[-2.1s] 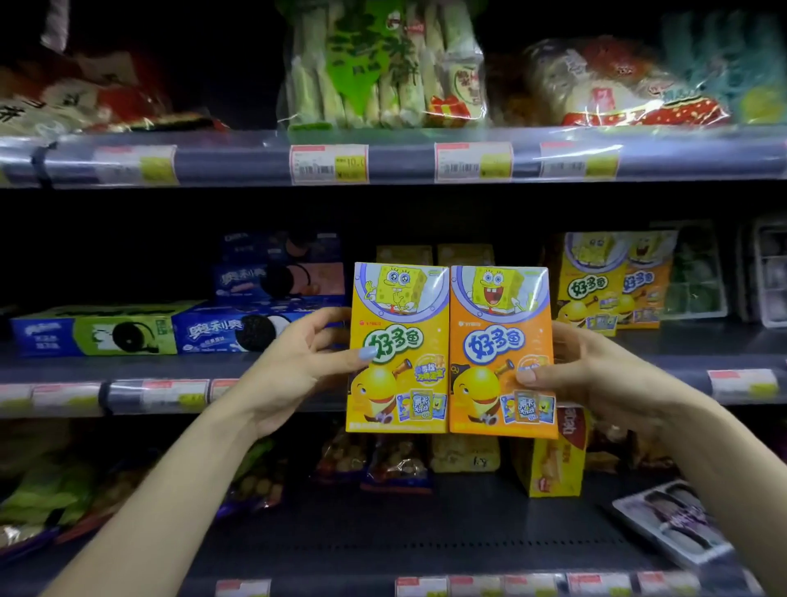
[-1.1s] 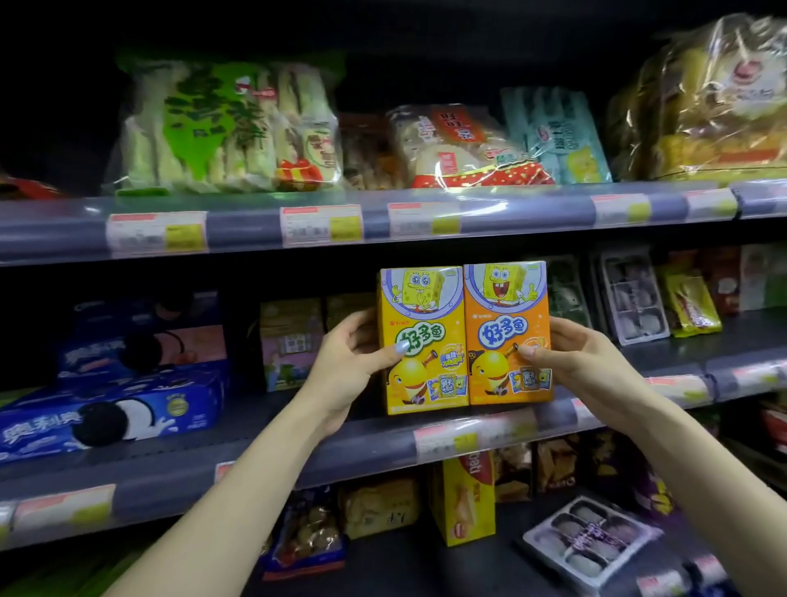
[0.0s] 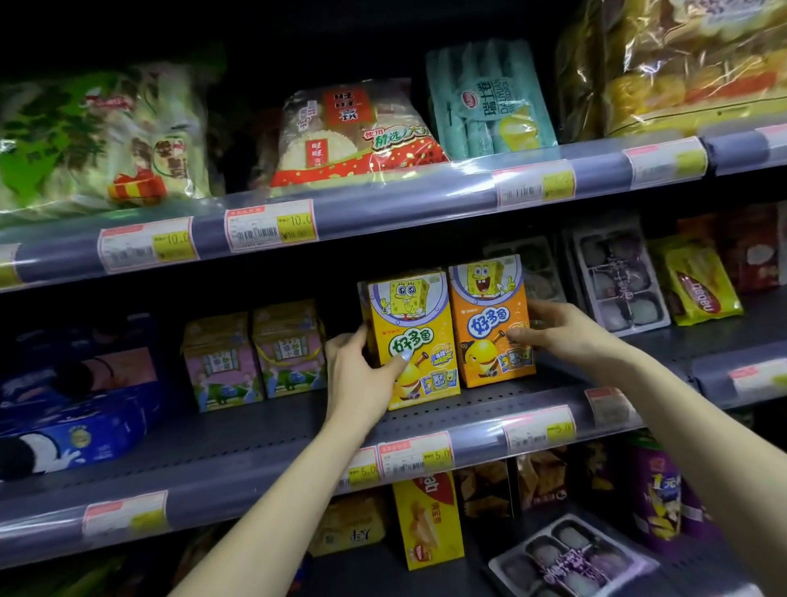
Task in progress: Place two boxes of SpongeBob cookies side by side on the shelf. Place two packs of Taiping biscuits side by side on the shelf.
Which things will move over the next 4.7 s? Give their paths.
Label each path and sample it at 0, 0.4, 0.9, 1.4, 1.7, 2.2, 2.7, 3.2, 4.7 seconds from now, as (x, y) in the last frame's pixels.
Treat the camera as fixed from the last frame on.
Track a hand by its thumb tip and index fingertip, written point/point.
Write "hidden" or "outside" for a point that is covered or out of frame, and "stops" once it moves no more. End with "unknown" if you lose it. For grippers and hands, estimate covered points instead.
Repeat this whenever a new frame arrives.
yellow SpongeBob cookie box: (413, 340) (410, 339) (413, 336) (415, 335) (417, 334) (418, 333) (423, 327) (423, 327) hidden
orange SpongeBob cookie box: (492, 320) (480, 321) (479, 321) (479, 319) (478, 319) (476, 321) (441, 342) hidden hidden
left hand: (409, 350)/(376, 316) (415, 351)/(391, 326) (412, 348)/(387, 332) (415, 350)/(387, 332) (413, 350)/(385, 335) (399, 361)/(355, 326) (208, 545)/(218, 508) outside outside
right hand: (507, 334)/(498, 314) (480, 331)/(478, 312) (474, 329)/(478, 310) (474, 330)/(477, 310) (472, 330)/(477, 311) (468, 345)/(495, 335) (379, 426)/(410, 404) outside outside

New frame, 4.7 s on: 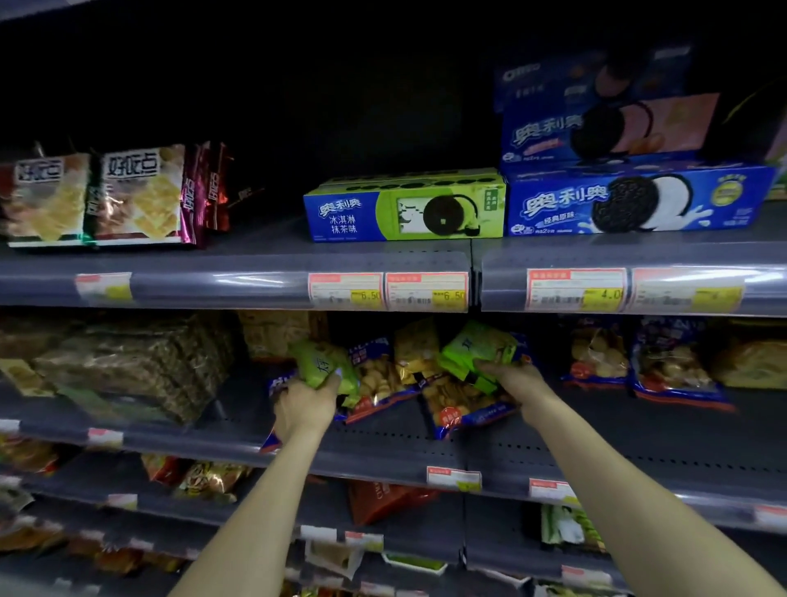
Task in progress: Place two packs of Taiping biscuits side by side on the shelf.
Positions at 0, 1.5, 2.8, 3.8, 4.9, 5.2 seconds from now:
green Taiping biscuit pack: (325, 367) (438, 407) (476, 409) (548, 401) stops
green Taiping biscuit pack: (477, 353) (506, 403) (496, 372) hidden hidden hidden
yellow Taiping biscuit pack: (417, 348) (417, 348) (417, 348) (417, 348) (424, 361) (429, 376)
left hand: (341, 365)/(312, 394) (400, 384)/(411, 375) (442, 387)/(427, 364) (410, 372)/(402, 379) (419, 391)/(415, 391) (432, 430)/(429, 425)
right hand: (473, 361)/(489, 367) (501, 380)/(515, 359) (492, 421)/(514, 368) (567, 408)/(578, 377) (565, 406)/(573, 376) (564, 404)/(568, 372)

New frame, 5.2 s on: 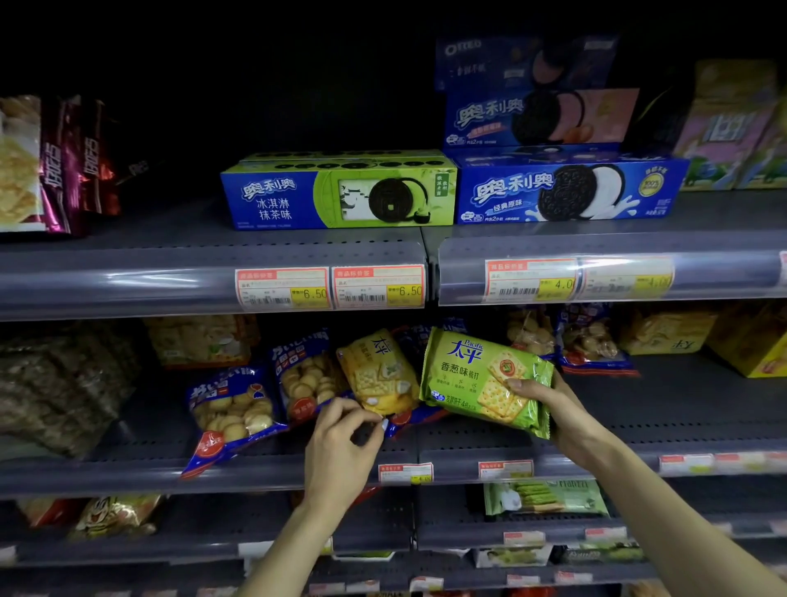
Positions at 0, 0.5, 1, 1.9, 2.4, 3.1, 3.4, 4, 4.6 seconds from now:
green Taiping biscuit pack: (487, 382) (485, 383) (487, 384) (527, 388) (537, 391) (547, 395) (576, 386) (635, 367) (692, 349)
yellow Taiping biscuit pack: (378, 372) (377, 374) (374, 371) (453, 361) (473, 366) (485, 380) (507, 385) (530, 391) (755, 390)
left hand: (383, 426)/(379, 422) (360, 380)/(350, 377) (379, 381)/(364, 379) (468, 382)/(435, 374) (498, 382)/(394, 348) (454, 355)/(456, 366) (487, 355)/(484, 370) (499, 370)/(501, 376) (720, 377)/(646, 352)
right hand: (514, 390)/(510, 356) (510, 393)/(509, 359) (512, 389)/(512, 360) (525, 377)/(526, 361) (526, 383)/(529, 351) (528, 379)/(517, 363) (550, 381)/(517, 368) (565, 394)/(540, 367) outside/(706, 335)

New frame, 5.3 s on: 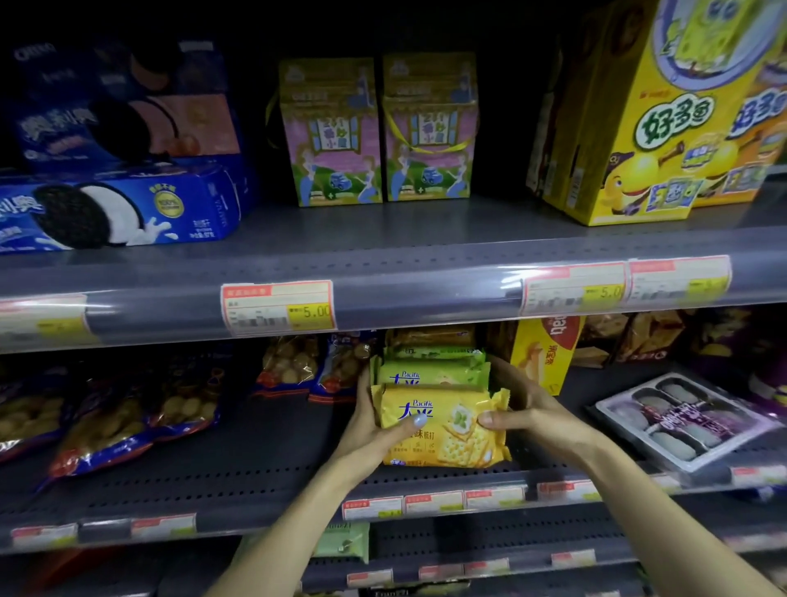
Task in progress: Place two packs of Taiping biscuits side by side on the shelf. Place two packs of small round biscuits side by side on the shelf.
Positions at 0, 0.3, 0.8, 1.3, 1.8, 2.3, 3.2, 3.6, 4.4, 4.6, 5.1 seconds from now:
green Taiping biscuit pack: (432, 379) (437, 381) (442, 382) (443, 378) (445, 381) (447, 380) (454, 378) stops
yellow Taiping biscuit pack: (440, 426) (445, 427) (448, 426) (449, 422) (451, 420) (452, 419) (459, 416) (488, 418) stops
blue bag of small round biscuits: (105, 433) (105, 433) (105, 433) (105, 433) (105, 433) (105, 433) (105, 433) (105, 433) (105, 433) (120, 415) (113, 417)
left hand: (432, 416)/(379, 356) (440, 424)/(376, 360) (452, 451)/(398, 356) (452, 449)/(406, 356) (446, 454)/(399, 362) (445, 457)/(395, 363) (417, 456)/(366, 378) (276, 455)/(279, 420) (91, 429)/(78, 410) (111, 437)/(96, 409) (106, 436)/(61, 412)
right hand: (475, 431)/(478, 357) (483, 428)/(487, 369) (471, 449)/(488, 361) (470, 446)/(493, 354) (470, 441)/(498, 360) (470, 441)/(496, 367) (458, 440)/(507, 397) (373, 442)/(395, 398) (160, 413)/(207, 389) (175, 411)/(210, 395) (165, 410)/(198, 405)

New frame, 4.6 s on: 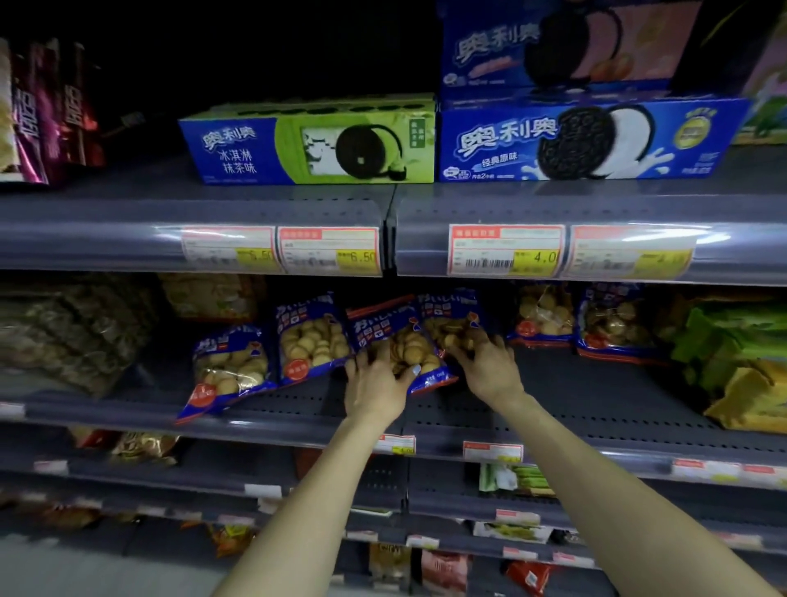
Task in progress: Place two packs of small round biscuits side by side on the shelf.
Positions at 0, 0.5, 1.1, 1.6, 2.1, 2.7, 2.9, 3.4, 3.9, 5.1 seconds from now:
blue bag of small round biscuits: (396, 346) (397, 346) (430, 369) (524, 335) (541, 333) (547, 325) (545, 327) (541, 325) (536, 321) (542, 327)
blue bag of small round biscuits: (453, 326) (462, 340) (515, 363) (621, 343) (626, 334) (620, 322) (618, 323) (626, 319) (620, 314) (631, 326)
left hand: (416, 365)/(384, 338) (420, 364)/(361, 337) (424, 404)/(400, 341) (522, 372)/(494, 308) (537, 356)/(507, 297) (539, 338)/(525, 285) (535, 339)/(524, 292) (547, 356)/(529, 297) (545, 354)/(513, 300) (346, 367)/(326, 352)
right hand: (454, 348)/(470, 337) (453, 347)/(465, 345) (524, 378)/(515, 356) (631, 354)/(636, 320) (633, 337)/(651, 314) (627, 329)/(657, 298) (619, 336)/(658, 292) (593, 331)/(641, 285) (593, 329)/(640, 287) (407, 332)/(414, 318)

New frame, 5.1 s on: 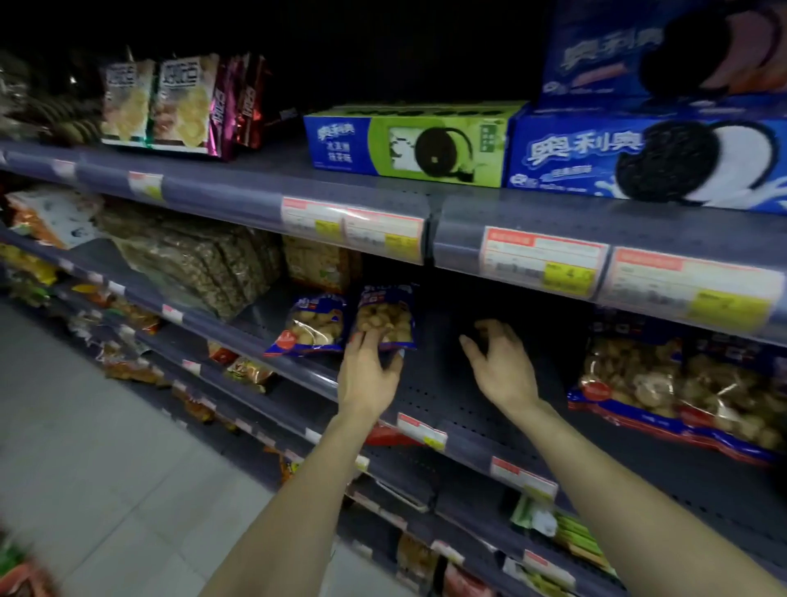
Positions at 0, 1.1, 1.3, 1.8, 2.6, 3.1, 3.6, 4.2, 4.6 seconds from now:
blue bag of small round biscuits: (311, 325) (316, 328) (328, 333) (420, 347) (624, 387) (625, 381) (632, 391) (630, 386) (632, 383)
blue bag of small round biscuits: (384, 319) (381, 322) (393, 327) (506, 351) (746, 412) (743, 408) (738, 417) (736, 409) (732, 404)
left hand: (400, 350)/(387, 332) (325, 332)/(309, 328) (329, 339)/(316, 324) (419, 364)/(404, 331) (636, 414)/(606, 363) (630, 384)/(592, 343) (630, 404)/(602, 343) (618, 405)/(628, 339) (617, 402)/(628, 337)
right hand: (465, 334)/(478, 323) (368, 329)/(396, 318) (385, 331)/(409, 319) (522, 368)/(527, 348) outside (782, 443)/outside (738, 447)/outside (693, 408)/(769, 373) (691, 406)/(766, 371)

